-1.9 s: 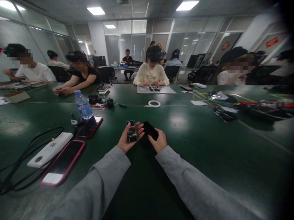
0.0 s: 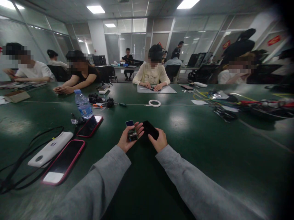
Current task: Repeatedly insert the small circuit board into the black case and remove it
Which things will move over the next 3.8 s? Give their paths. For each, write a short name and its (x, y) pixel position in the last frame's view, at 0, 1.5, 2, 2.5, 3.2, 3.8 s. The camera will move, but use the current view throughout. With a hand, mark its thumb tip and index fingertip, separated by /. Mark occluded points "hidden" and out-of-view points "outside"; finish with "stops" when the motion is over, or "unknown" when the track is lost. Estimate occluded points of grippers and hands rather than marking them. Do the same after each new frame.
small green circuit board with screen: (132, 131) (132, 131) (132, 130) (133, 131) (136, 131) (146, 129)
black case: (151, 130) (158, 128) (186, 132) (250, 142) stops
left hand: (134, 127)/(138, 123) (131, 124)/(136, 123) (125, 122)/(135, 122) (126, 122)/(136, 123) (126, 123)/(135, 125) (133, 125)/(142, 123)
right hand: (150, 134)/(154, 129) (160, 133)/(165, 126) unknown

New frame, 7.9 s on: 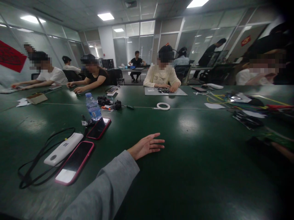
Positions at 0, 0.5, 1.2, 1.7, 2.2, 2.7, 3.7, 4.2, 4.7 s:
small green circuit board with screen: hidden hidden (197, 138) (152, 140) (153, 141) (153, 140) (159, 140) stops
black case: (264, 149) (224, 143) (196, 140) (152, 141) (153, 142) (153, 140) (158, 139) stops
left hand: (153, 136)/(160, 133) (153, 136)/(160, 134) (154, 137)/(157, 133) (150, 137)/(149, 133) (148, 134)/(148, 134) (148, 134)/(148, 133) (157, 143)/(157, 136) (156, 140)/(155, 137) (156, 141)/(155, 137)

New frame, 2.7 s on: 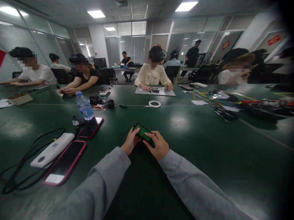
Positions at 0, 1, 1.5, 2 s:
left hand: (139, 129)/(139, 128) (148, 136)/(147, 130) stops
right hand: (146, 141)/(146, 134) (155, 131)/(149, 134) (153, 134)/(151, 135) (153, 135)/(150, 135)

